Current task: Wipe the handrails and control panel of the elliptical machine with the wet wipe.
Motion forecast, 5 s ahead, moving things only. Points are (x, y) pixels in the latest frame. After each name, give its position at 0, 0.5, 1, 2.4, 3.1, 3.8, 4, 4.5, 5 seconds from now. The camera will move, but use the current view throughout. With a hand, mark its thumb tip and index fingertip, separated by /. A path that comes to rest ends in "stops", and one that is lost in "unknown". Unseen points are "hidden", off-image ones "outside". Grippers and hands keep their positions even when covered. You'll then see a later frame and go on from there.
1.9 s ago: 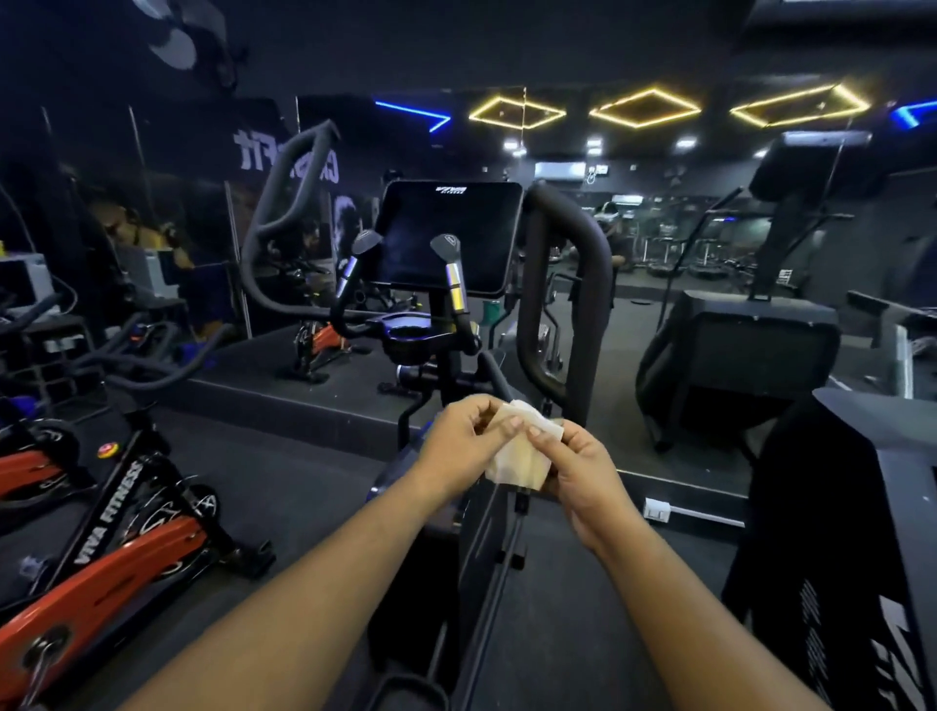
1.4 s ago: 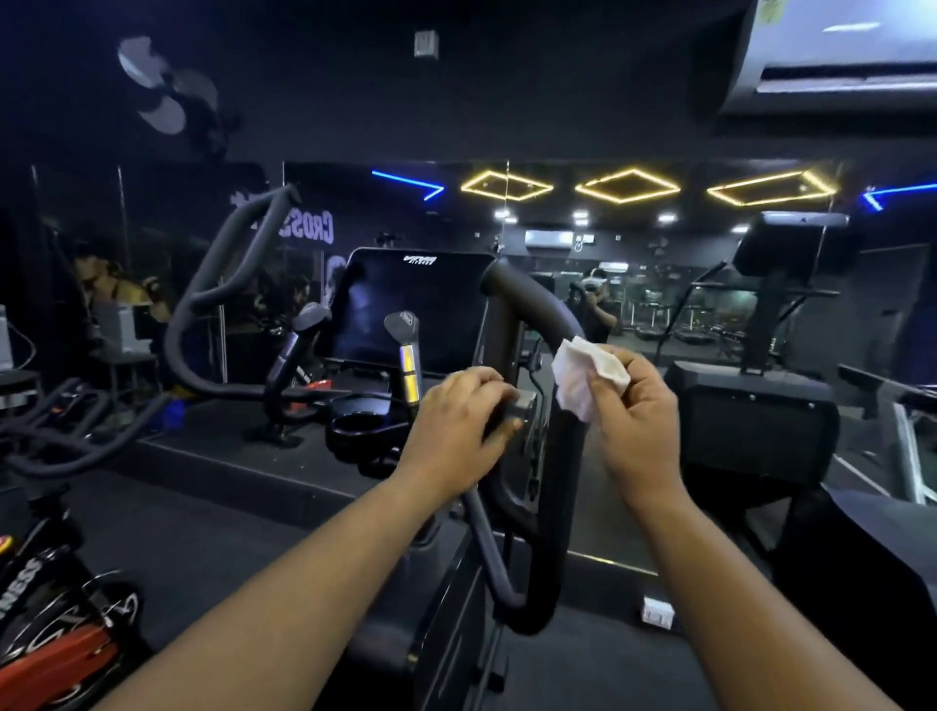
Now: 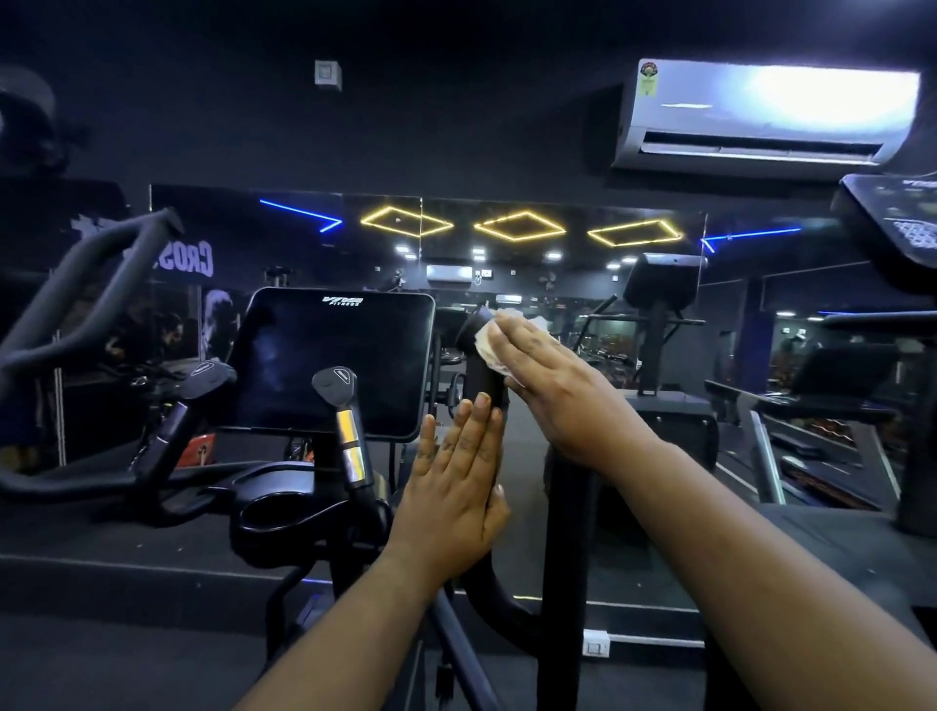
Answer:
white wet wipe: (501, 342) (538, 417) (583, 426) (578, 499) (543, 591) (485, 460) (472, 549) (479, 564) (510, 605)
left hand: (493, 485)/(492, 410) (494, 484)/(487, 411) (491, 487)/(487, 412) (494, 507)/(492, 439) (485, 539)/(474, 462) (405, 491)/(380, 431) (406, 504)/(385, 438) (402, 517)/(385, 445) (454, 496)/(446, 435)
right hand: (516, 376)/(498, 323) (551, 434)/(538, 386) (578, 469)/(567, 421) (572, 554)/(562, 504) (546, 644)/(521, 583) (477, 518)/(462, 461) (481, 604)/(450, 551) (467, 630)/(456, 565) (506, 657)/(499, 598)

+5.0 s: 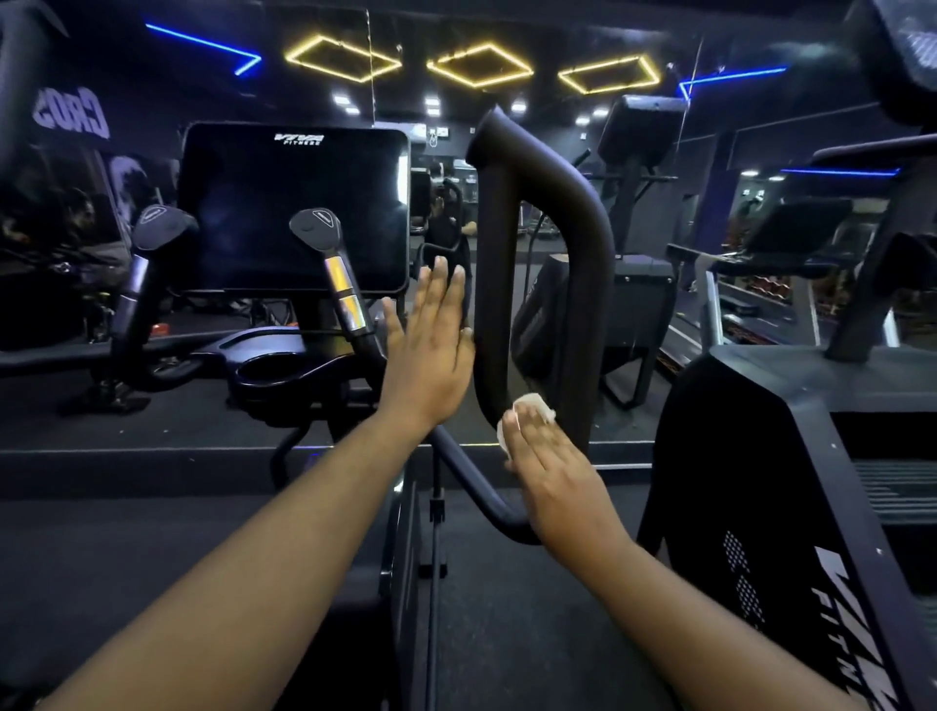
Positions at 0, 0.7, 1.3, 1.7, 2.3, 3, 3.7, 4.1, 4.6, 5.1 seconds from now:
white wet wipe: (526, 419) (571, 414) (568, 292) (621, 380) (625, 489) (653, 561) (560, 450) (508, 410) (470, 415) (496, 407)
left hand: (466, 328)/(454, 268) (513, 330)/(485, 259) (511, 331)/(487, 262) (513, 331)/(487, 262) (580, 470)/(540, 412) (630, 560)/(632, 556) (544, 452)/(540, 442) (520, 435)/(520, 431) (466, 421)/(469, 429) (498, 403)/(487, 409)
right hand: (524, 459)/(515, 414) (551, 466)/(539, 416) (585, 282)/(597, 230) (640, 359)/(631, 331) (628, 451)/(617, 453) (651, 546)/(640, 524) (565, 431)/(564, 436) (500, 393)/(503, 397) (459, 399)/(459, 401) (490, 400)/(482, 401)

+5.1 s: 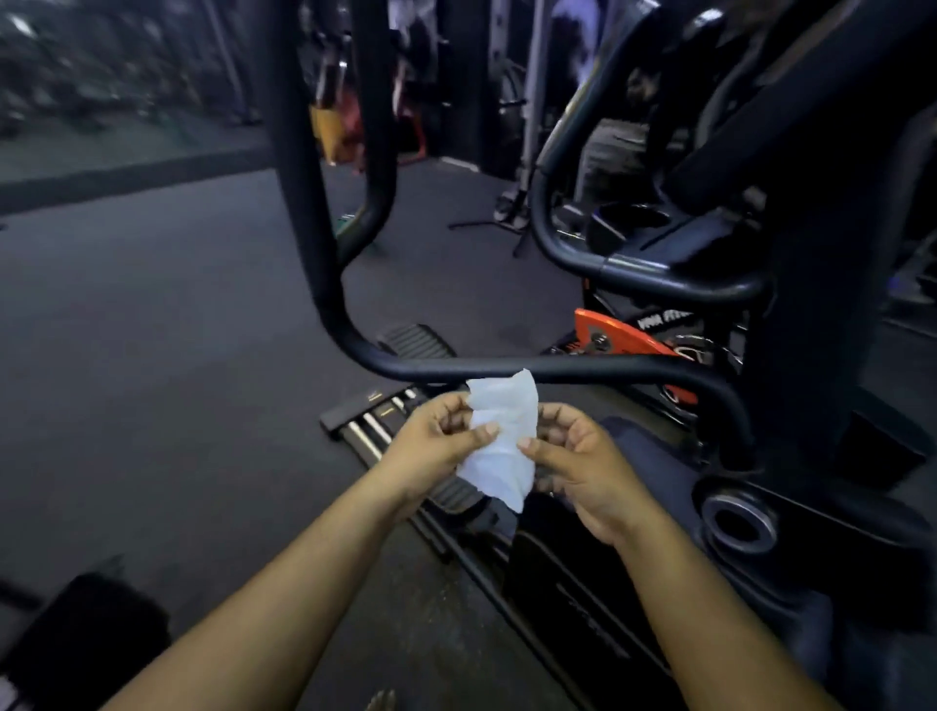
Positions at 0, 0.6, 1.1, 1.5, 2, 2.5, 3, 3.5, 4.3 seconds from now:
white wet wipe: (501, 437) (457, 378) (389, 265) (381, 86) (368, 129) (366, 89) (344, 242) outside outside
left hand: (496, 429)/(498, 407) (417, 353)/(441, 351) (381, 258)/(371, 231) (321, 109)/(296, 27) (318, 70)/outside (302, 92)/outside (303, 112)/(262, 26) (300, 134)/(259, 39) (272, 166)/(209, 65)
right hand: (521, 439)/(521, 419) (504, 349)/(484, 344) (397, 236)/(385, 241) (398, 88)/(386, 37) (394, 185)/(354, 135) (395, 145)/(361, 91) (343, 279)/(328, 238) outside (314, 71)/outside

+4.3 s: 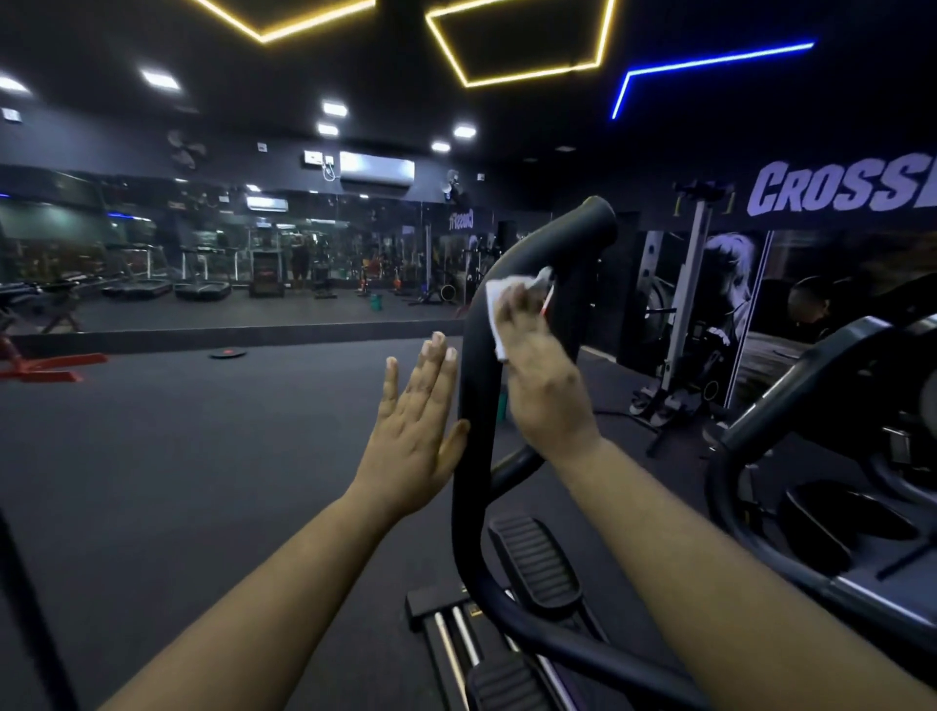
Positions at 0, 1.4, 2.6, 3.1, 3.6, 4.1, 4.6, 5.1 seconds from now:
white wet wipe: (515, 305) (500, 472) (499, 608) (400, 641) (371, 582) (389, 519) (399, 454) (448, 417)
left hand: (461, 417)/(442, 349) (467, 466)/(459, 411) (459, 538)/(457, 480) (384, 607)/(392, 617) (357, 563)/(360, 572) (384, 513)/(382, 515) (394, 454)/(395, 458) (441, 416)/(441, 420)
right hand: (518, 352)/(511, 303) (514, 512)/(500, 463) (523, 639)/(500, 600) (417, 616)/(411, 614) (395, 587)/(395, 573) (396, 527)/(398, 521) (398, 462)/(400, 460) (451, 419)/(451, 419)

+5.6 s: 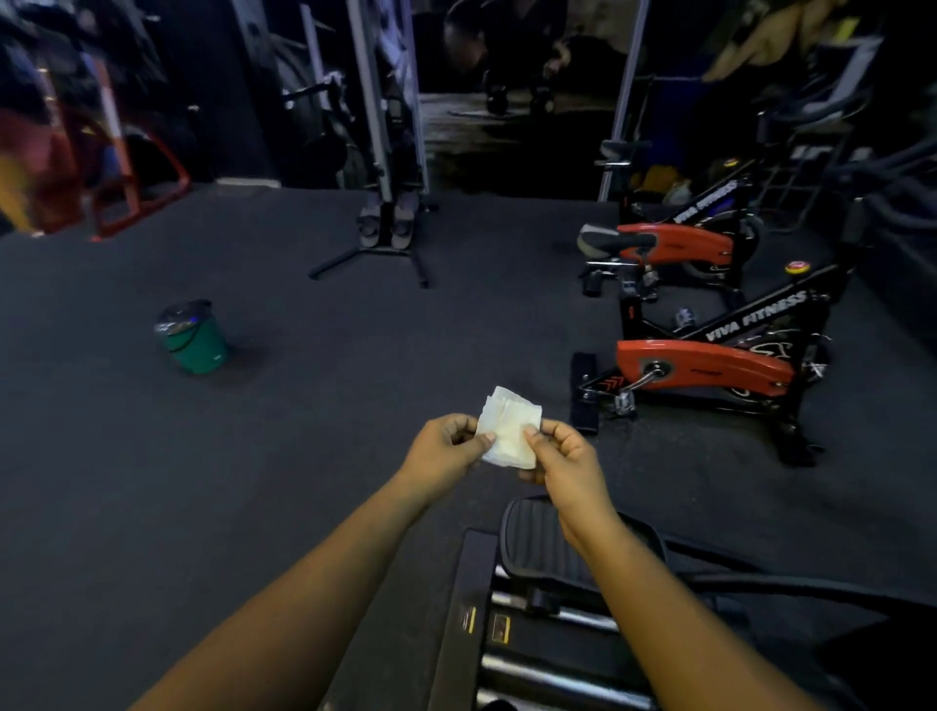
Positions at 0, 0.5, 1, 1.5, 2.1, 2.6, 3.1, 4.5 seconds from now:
white wet wipe: (509, 428) (464, 340) (537, 280) (623, 234) (698, 183) (913, 201) outside hidden
left hand: (489, 436)/(488, 441) (446, 344)/(447, 347) (521, 280)/(524, 283) (608, 234)/(613, 243) (691, 186)/(686, 196) (897, 205)/(885, 210) outside outside
right hand: (528, 431)/(523, 427) (473, 348)/(469, 344) (542, 287)/(542, 286) (626, 240)/(625, 241) (688, 177)/(695, 192) (907, 202)/(918, 205) outside unknown

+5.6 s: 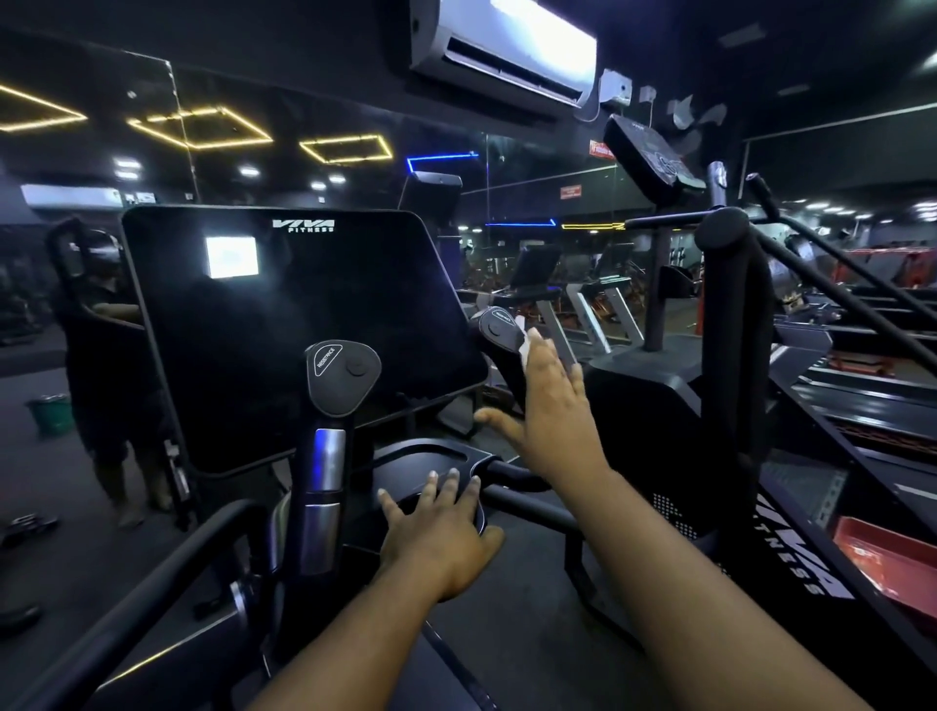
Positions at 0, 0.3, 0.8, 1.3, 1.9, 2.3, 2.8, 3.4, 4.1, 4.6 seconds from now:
white wet wipe: (526, 343) (493, 331) (543, 390) (552, 396) (517, 325) (499, 382) (311, 468) (301, 420) (302, 395) (301, 455)
left hand: (497, 516)/(474, 469) (497, 519)/(473, 471) (498, 518)/(474, 470) (497, 516)/(474, 467) (494, 525)/(477, 479) (469, 605)/(475, 527) (208, 632)/(201, 559) (270, 523)/(223, 451) (299, 493)/(226, 417) (297, 484)/(232, 416)
right hand: (475, 409)/(536, 333) (456, 395)/(496, 321) (497, 441)/(554, 384) (513, 419)/(544, 397) (517, 343)/(521, 306) (509, 422)/(495, 370) (288, 552)/(311, 461) (221, 563)/(318, 402) (197, 598)/(284, 412) (219, 680)/(280, 469)

